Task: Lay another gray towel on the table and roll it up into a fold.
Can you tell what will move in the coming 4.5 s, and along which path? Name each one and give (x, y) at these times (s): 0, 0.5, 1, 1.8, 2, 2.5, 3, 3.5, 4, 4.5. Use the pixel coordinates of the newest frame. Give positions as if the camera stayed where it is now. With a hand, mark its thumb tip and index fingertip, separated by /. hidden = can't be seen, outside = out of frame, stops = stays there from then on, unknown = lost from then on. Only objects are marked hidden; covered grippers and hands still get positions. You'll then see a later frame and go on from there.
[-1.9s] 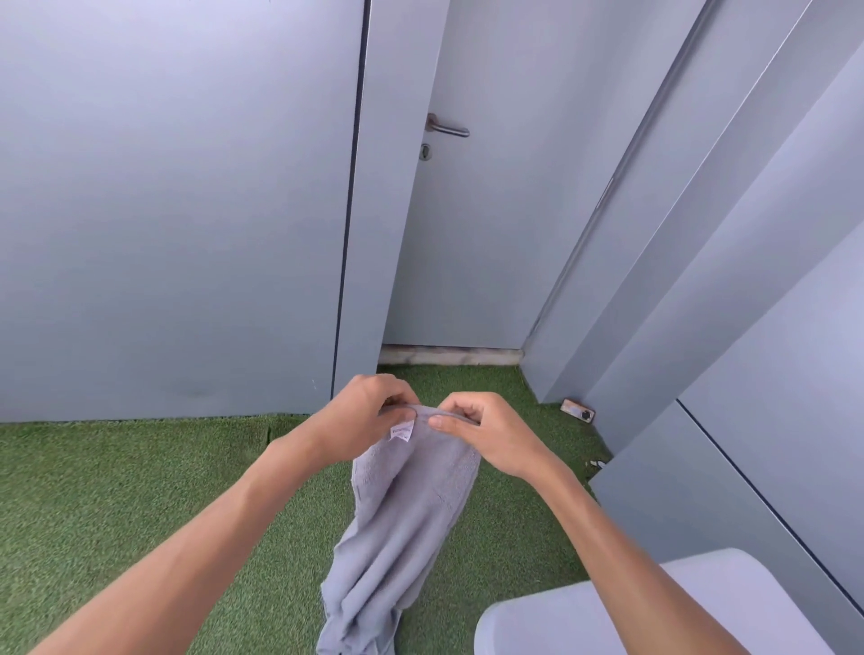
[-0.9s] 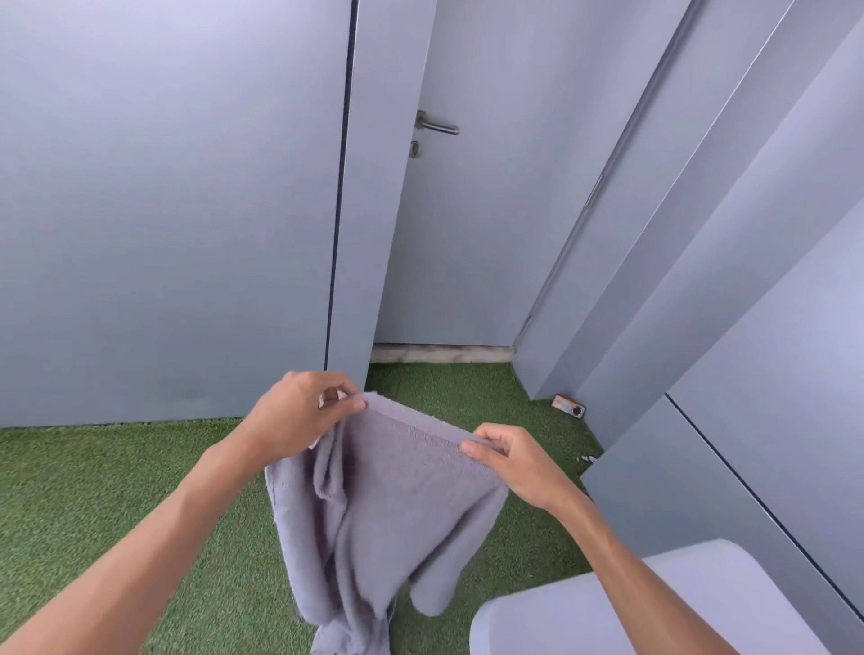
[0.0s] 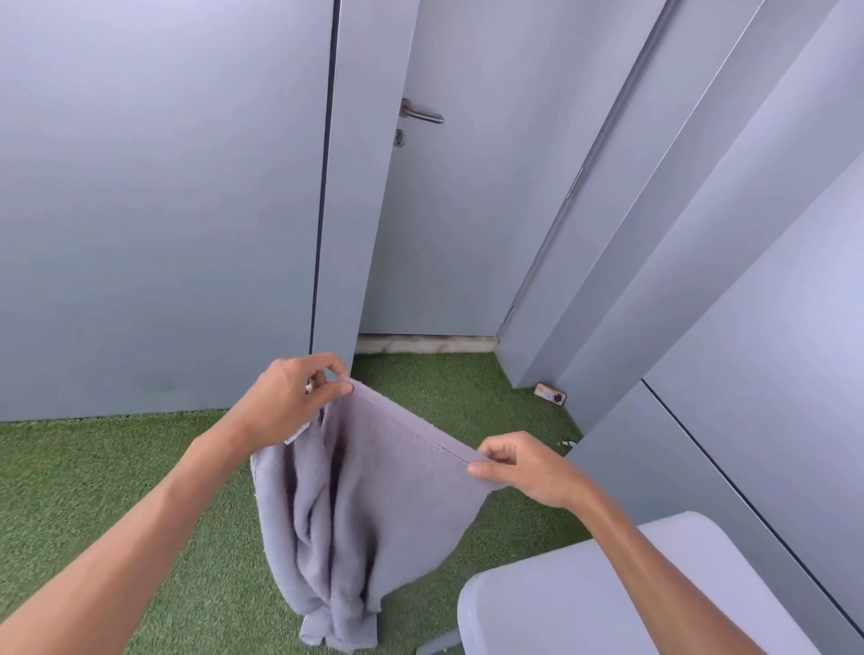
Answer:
gray towel: (365, 500) (391, 557) (487, 560) (579, 545) (599, 552) (638, 607) outside outside outside hidden
left hand: (347, 382)/(343, 387) (334, 513)/(336, 482) (406, 574)/(404, 574) (496, 600)/(501, 592) (494, 615)/(502, 611) outside outside outside unknown
right hand: (466, 470)/(483, 482) (557, 495)/(553, 500) (686, 500)/(679, 501) (731, 534)/(730, 539) (737, 541)/(737, 544) (811, 636)/(810, 637) outside outside outside unknown

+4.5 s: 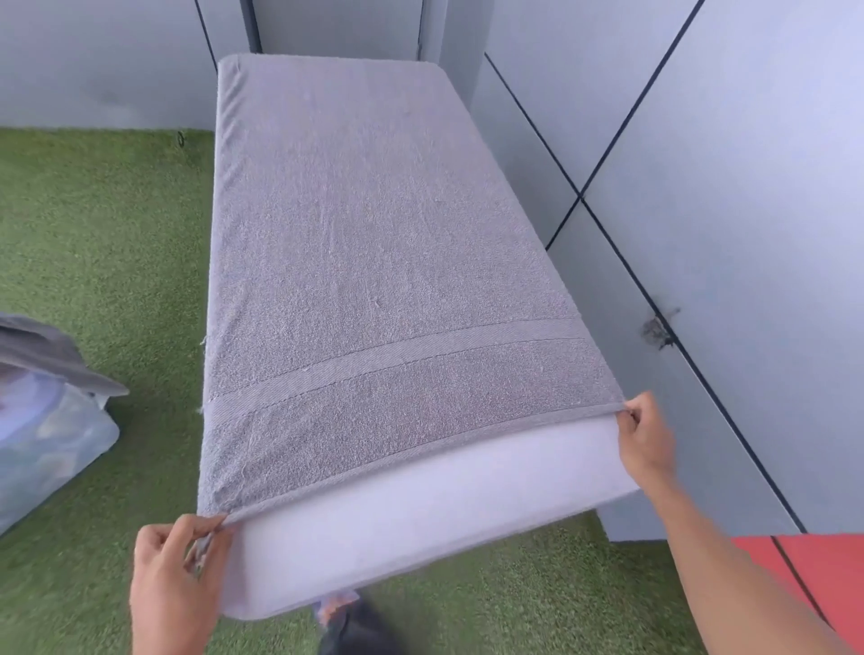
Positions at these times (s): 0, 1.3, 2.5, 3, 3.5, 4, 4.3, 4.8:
gray towel: (378, 243) (403, 218) (390, 216) stops
left hand: (227, 536)/(223, 525) (248, 561)/(268, 529) (254, 548)/(252, 514) (235, 542)/(249, 532) (225, 566)/(243, 525) (228, 547)/(243, 508) (228, 544)/(241, 509) (235, 520)/(242, 492)
right hand: (626, 415)/(624, 416) (631, 436)/(618, 431) (622, 443)/(613, 426) (633, 433)/(626, 433) (624, 429)/(615, 424) (629, 429)/(620, 413) (633, 422)/(623, 415) (624, 410)/(622, 402)

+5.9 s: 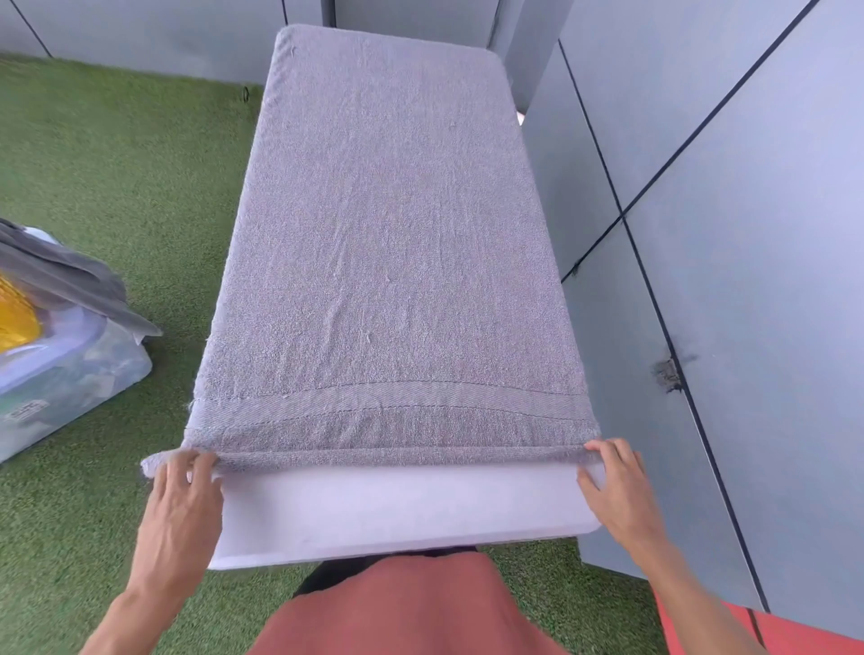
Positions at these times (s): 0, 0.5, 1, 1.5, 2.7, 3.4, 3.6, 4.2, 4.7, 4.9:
left hand: (204, 501)/(208, 472) (182, 492)/(196, 474) (188, 483)/(205, 458) (191, 476)/(206, 460) (196, 450)/(217, 436) (221, 452)/(226, 424) (208, 441)/(224, 421) (206, 439)/(219, 427) (197, 448)/(215, 434) (188, 441)/(211, 432)
right hand: (585, 478)/(589, 455) (608, 464)/(594, 454) (590, 445)/(581, 440) (597, 448)/(583, 438) (588, 446)/(574, 434) (574, 448)/(567, 428) (583, 436)/(570, 424) (561, 435)/(562, 425) (567, 440)/(559, 413) (570, 432)/(556, 416)

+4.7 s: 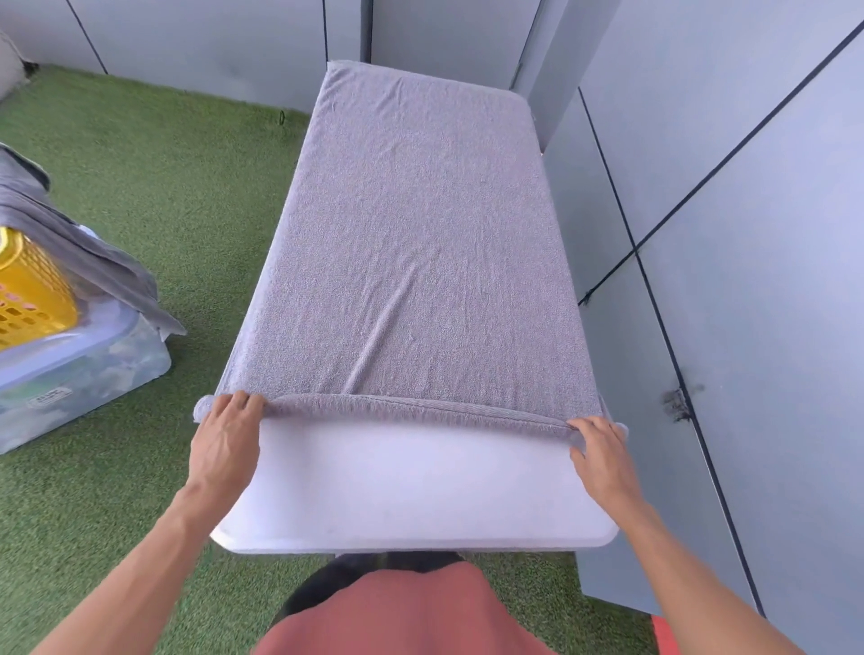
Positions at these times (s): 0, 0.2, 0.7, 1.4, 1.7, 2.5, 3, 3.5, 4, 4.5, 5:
gray towel: (419, 243) (422, 247) (429, 239) (440, 239) (444, 237) (445, 231) (436, 228) (431, 222) (426, 234) stops
left hand: (234, 433)/(252, 421) (227, 426)/(248, 420) (251, 418)/(261, 405) (246, 408)/(259, 404) (266, 401)/(272, 388) (281, 381)/(287, 368) (275, 376)/(287, 365) (279, 391)/(288, 364) (258, 384)/(282, 372) (282, 400)/(287, 363) (259, 369)/(278, 355)
right hand: (581, 454)/(573, 428) (584, 447)/(571, 430) (578, 440)/(580, 426) (582, 429)/(577, 415) (572, 426)/(578, 417) (576, 400)/(579, 398) (581, 410)/(573, 396) (564, 420)/(572, 392) (576, 422)/(568, 404) (564, 423)/(571, 388) (579, 401)/(581, 373)

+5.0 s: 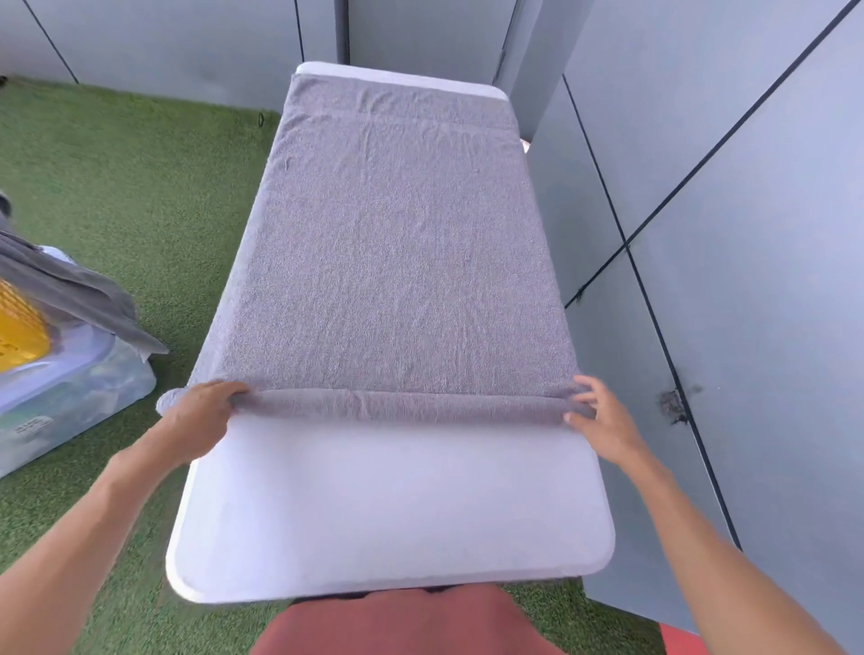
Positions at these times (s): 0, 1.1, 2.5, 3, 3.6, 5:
gray towel: (396, 254) (397, 257) (395, 277) (397, 268) (395, 274) (394, 296)
left hand: (223, 404)/(245, 386) (234, 409)/(241, 394) (245, 413)/(257, 391) (248, 420)/(258, 377) (246, 396)/(249, 385) (265, 414)/(280, 389)
right hand: (567, 417)/(568, 387) (548, 428)/(547, 413) (545, 421)/(535, 400) (533, 420)/(539, 394) (545, 403)/(546, 402) (526, 419)/(532, 419)

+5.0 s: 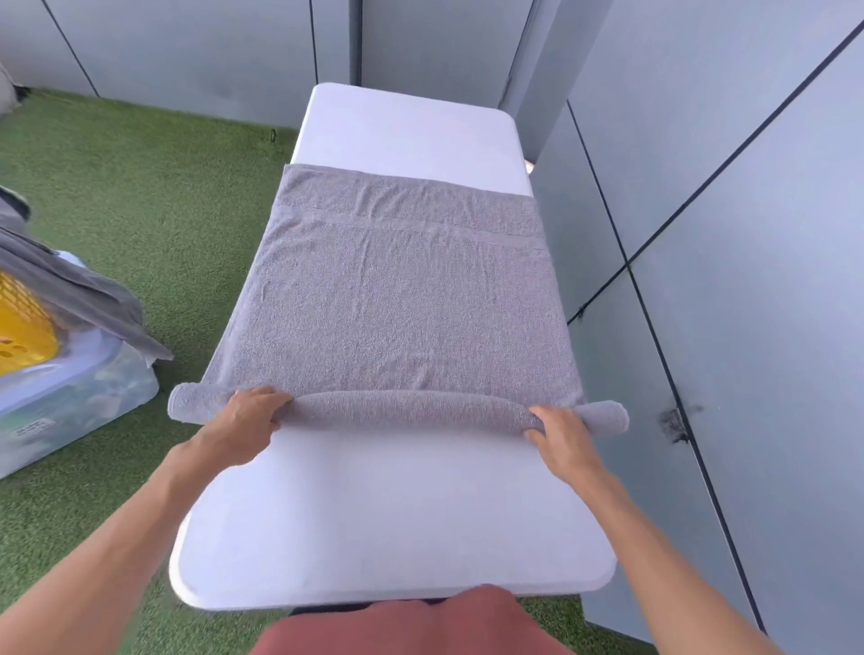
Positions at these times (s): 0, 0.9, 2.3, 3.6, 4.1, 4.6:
gray towel: (402, 308) (399, 329) (403, 328) (404, 365) (406, 355) (404, 376)
left hand: (272, 420)/(288, 396) (260, 431)/(275, 408) (278, 436)/(279, 389) (276, 420)/(285, 395) (289, 418)/(293, 379) (292, 403)/(288, 387)
right hand: (529, 432)/(535, 432) (526, 440)/(529, 415) (523, 434)/(531, 395) (524, 441)/(521, 417) (506, 421)/(518, 394) (512, 419)/(522, 392)

